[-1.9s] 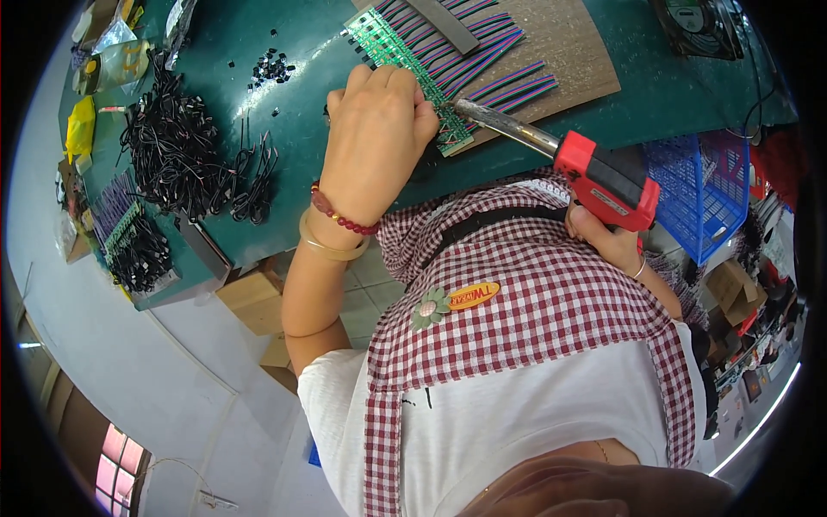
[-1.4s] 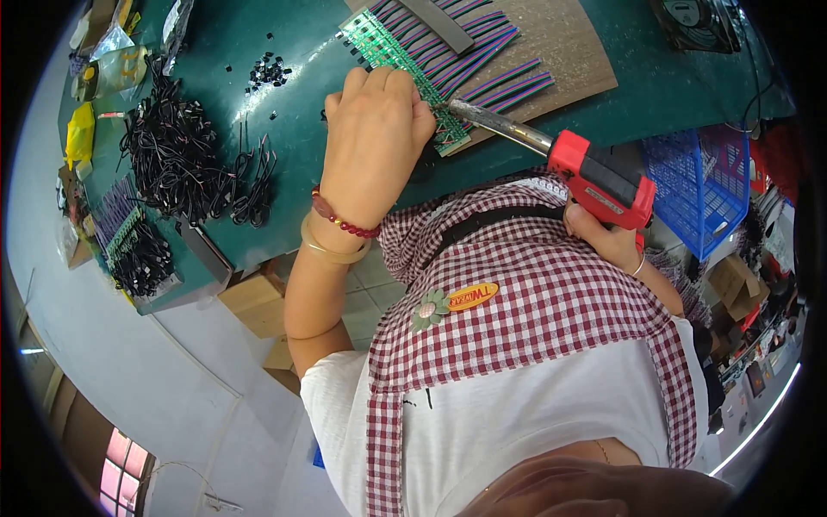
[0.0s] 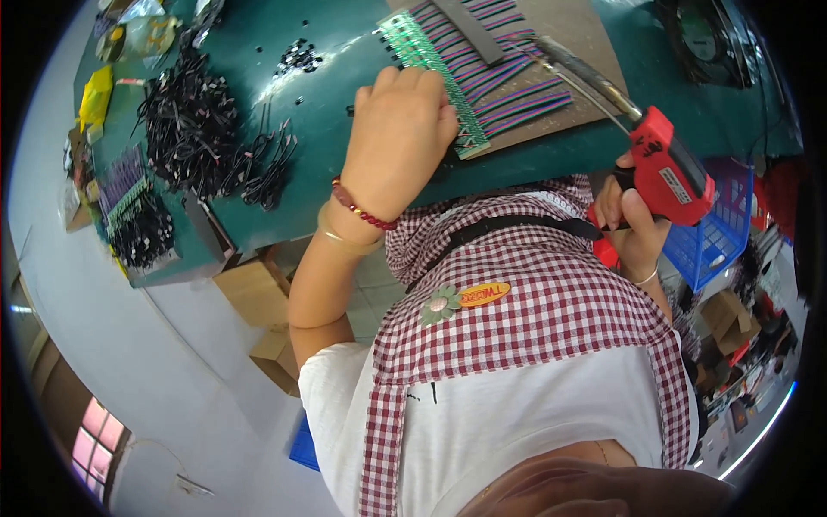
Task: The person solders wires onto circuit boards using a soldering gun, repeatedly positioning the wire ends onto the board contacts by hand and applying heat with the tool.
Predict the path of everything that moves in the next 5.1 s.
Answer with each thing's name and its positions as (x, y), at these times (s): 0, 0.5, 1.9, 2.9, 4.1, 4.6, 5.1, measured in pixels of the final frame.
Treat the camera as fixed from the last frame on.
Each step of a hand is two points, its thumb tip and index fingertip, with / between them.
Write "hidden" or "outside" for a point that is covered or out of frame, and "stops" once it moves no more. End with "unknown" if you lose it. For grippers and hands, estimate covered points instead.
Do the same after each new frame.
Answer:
red soldering gun: (656, 145) (695, 114) (595, 27) (601, 160) (602, 163) (603, 163) (616, 162)
coiled black USB cable: (414, 135) (386, 111) hidden hidden hidden hidden hidden
coiled black USB cable: (269, 181) (272, 149) (302, 140) (344, 119) stops
left hand: (444, 110)/(435, 102) (287, 135)/(277, 137) (428, 113)/(423, 108) (434, 108)/(425, 106) (433, 105)/(426, 104) stops
right hand: (627, 190)/(620, 154) (675, 160)/(657, 120) (553, 108)/(554, 58) (580, 208)/(580, 181) (579, 213)/(584, 182) (584, 210)/(587, 179) (590, 210)/(593, 179)

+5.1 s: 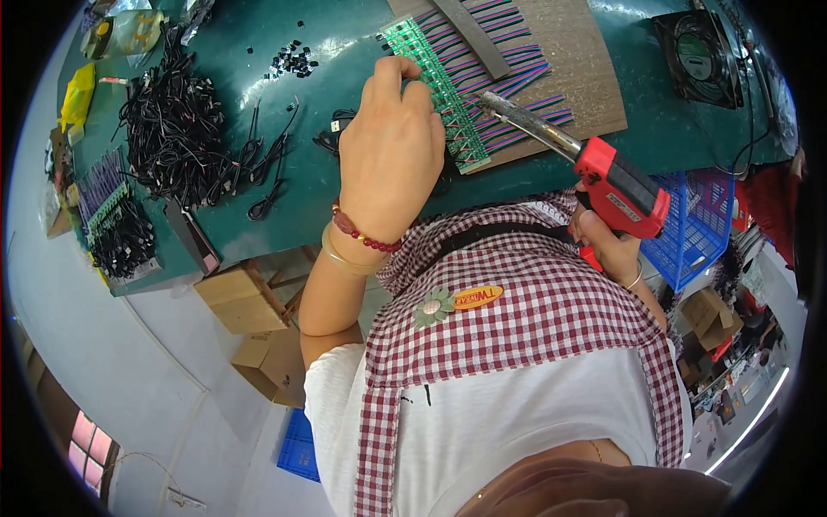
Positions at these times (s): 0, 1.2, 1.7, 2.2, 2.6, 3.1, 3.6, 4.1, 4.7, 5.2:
red soldering gun: (603, 172) (588, 180) (586, 184) (584, 183) (592, 184) (599, 178) (579, 183) (577, 184) (601, 177) (624, 168)
right hand: (578, 218)/(580, 188) (566, 231)/(569, 202) (563, 233)/(566, 206) (563, 231)/(566, 203) (567, 232)/(569, 208) (573, 224)/(577, 195) (559, 230)/(563, 202) (558, 232)/(559, 210) (573, 224)/(576, 200) (591, 209)/(591, 174)

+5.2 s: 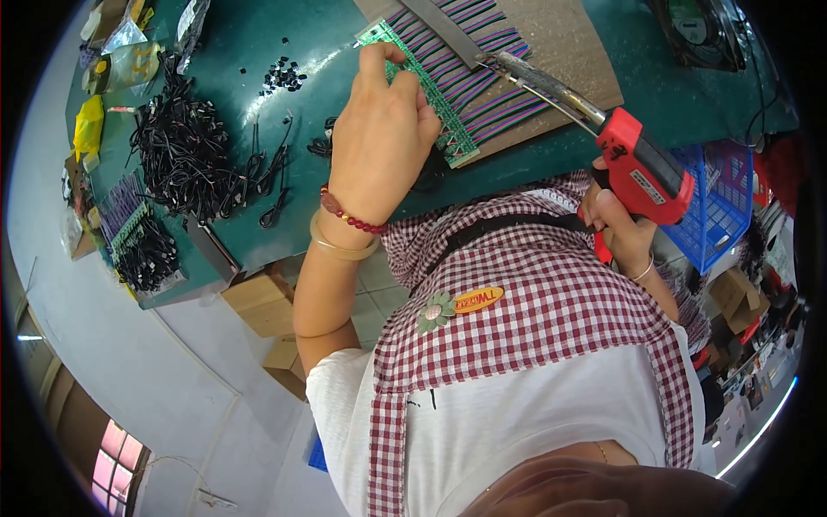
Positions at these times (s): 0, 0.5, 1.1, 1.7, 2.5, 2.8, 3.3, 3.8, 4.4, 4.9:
red soldering gun: (627, 147) (657, 125) (690, 86) (664, 15) (553, 5) (612, 73) (590, 136) (593, 142) (598, 154) (594, 164)
coiled black USB cable: (328, 132) (328, 133) (380, 140) (371, 151) stops
coiled black USB cable: (274, 167) (274, 167) (274, 167) (259, 222) (425, 153) (393, 113) (398, 114) (399, 115) (330, 141) (328, 141)
left hand: (420, 106)/(410, 103) (420, 107)/(409, 105) (402, 173)/(369, 127) (327, 107)/(329, 110) (456, 121)/(451, 117) (408, 98)/(402, 93) (414, 104)/(409, 99) (416, 105)/(411, 99) (417, 104)/(407, 104) (414, 105)/(406, 104)
right hand: (595, 194)/(593, 157) (623, 172)/(613, 133) (666, 126)/(647, 87) (617, 87)/(606, 28) (513, 91)/(515, 70) (587, 134)/(580, 101) (575, 185)/(572, 158) (576, 189)/(577, 165) (572, 203)/(576, 170) (573, 208)/(576, 176)

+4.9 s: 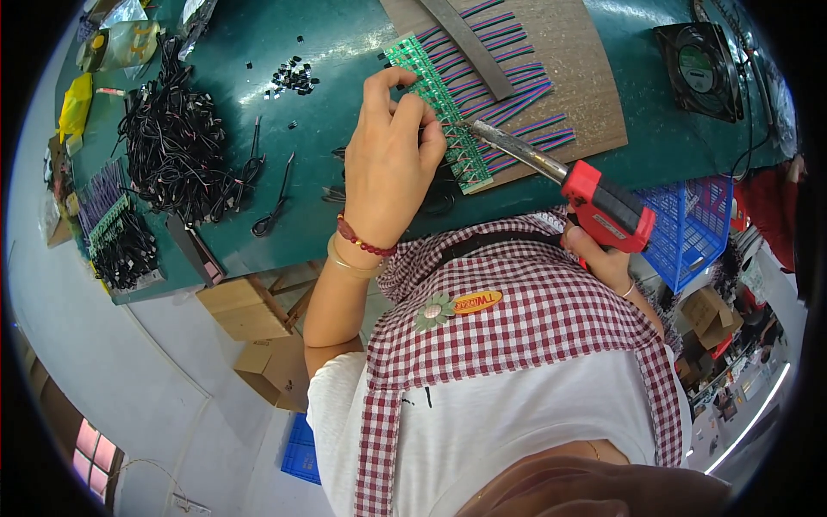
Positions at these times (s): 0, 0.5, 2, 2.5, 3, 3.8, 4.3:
red soldering gun: (589, 193) (587, 194) (663, 136) (538, 57) (543, 84) (620, 139) (587, 162)
coiled black USB cable: (342, 154) (341, 144) (358, 140) (358, 140) (358, 140) hidden hidden
coiled black USB cable: (267, 220) (267, 220) (273, 182) (441, 172) (454, 182) (427, 132) (337, 136)
left hand: (427, 123)/(420, 122) (429, 119)/(422, 115) (294, 162)/(288, 163) (465, 148)/(458, 149) (478, 166)/(473, 164) (423, 119)/(416, 111) (428, 109)/(419, 104)
right hand: (566, 233)/(571, 203) (561, 237)/(566, 210) (629, 180)/(622, 143) (502, 144)/(504, 113) (511, 160)/(513, 139) (591, 186)/(589, 153) (566, 209)/(571, 176)

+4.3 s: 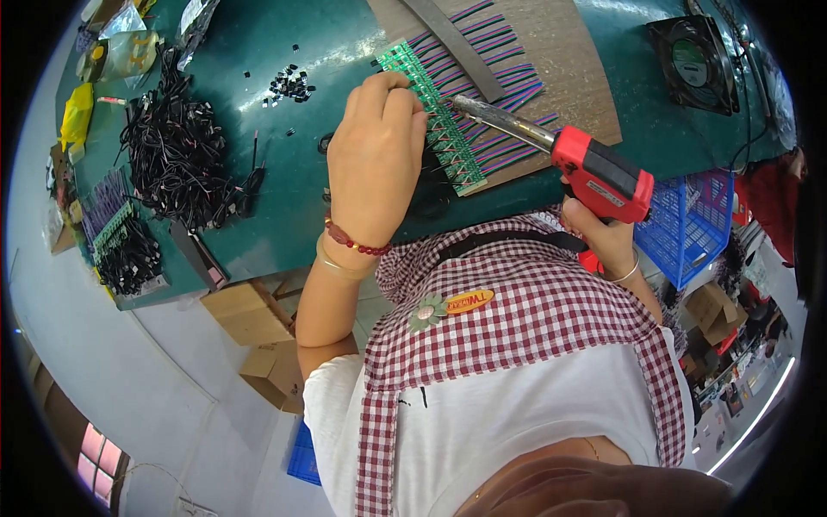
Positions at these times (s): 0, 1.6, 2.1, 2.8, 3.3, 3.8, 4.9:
red soldering gun: (581, 160) (573, 174) (587, 165) (587, 167) (595, 170) (587, 175) (605, 169)
coiled black USB cable: (329, 143) (324, 140) (324, 141) (325, 141) (325, 138) (330, 133) (337, 113)
right hand: (561, 208)/(566, 175) (554, 218)/(558, 182) (561, 216)/(566, 189) (562, 215)/(568, 191) (567, 217)/(571, 194) (563, 218)/(567, 192) (579, 207)/(580, 183)

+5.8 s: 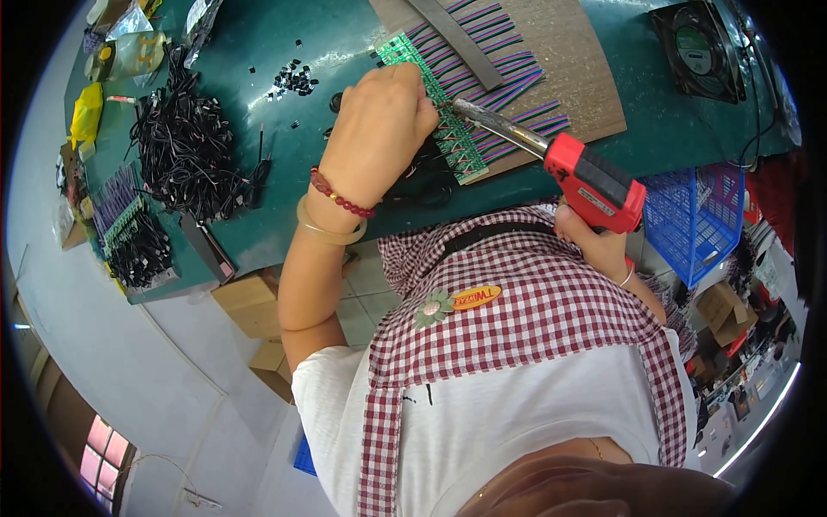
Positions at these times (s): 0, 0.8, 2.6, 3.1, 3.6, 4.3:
red soldering gun: (574, 169) (574, 170) (697, 146) hidden hidden (521, 13)
coiled black USB cable: (260, 173) (260, 173) (260, 173) (260, 173) (233, 161) (422, 131)
left hand: (421, 98)/(409, 97) (423, 99)/(409, 99) (425, 98)/(412, 95) (427, 91)/(416, 91) (280, 115)/(265, 111) (462, 119)/(449, 116)
right hand: (552, 215)/(557, 195) (554, 218)/(558, 187) (664, 180)/(661, 145) unknown

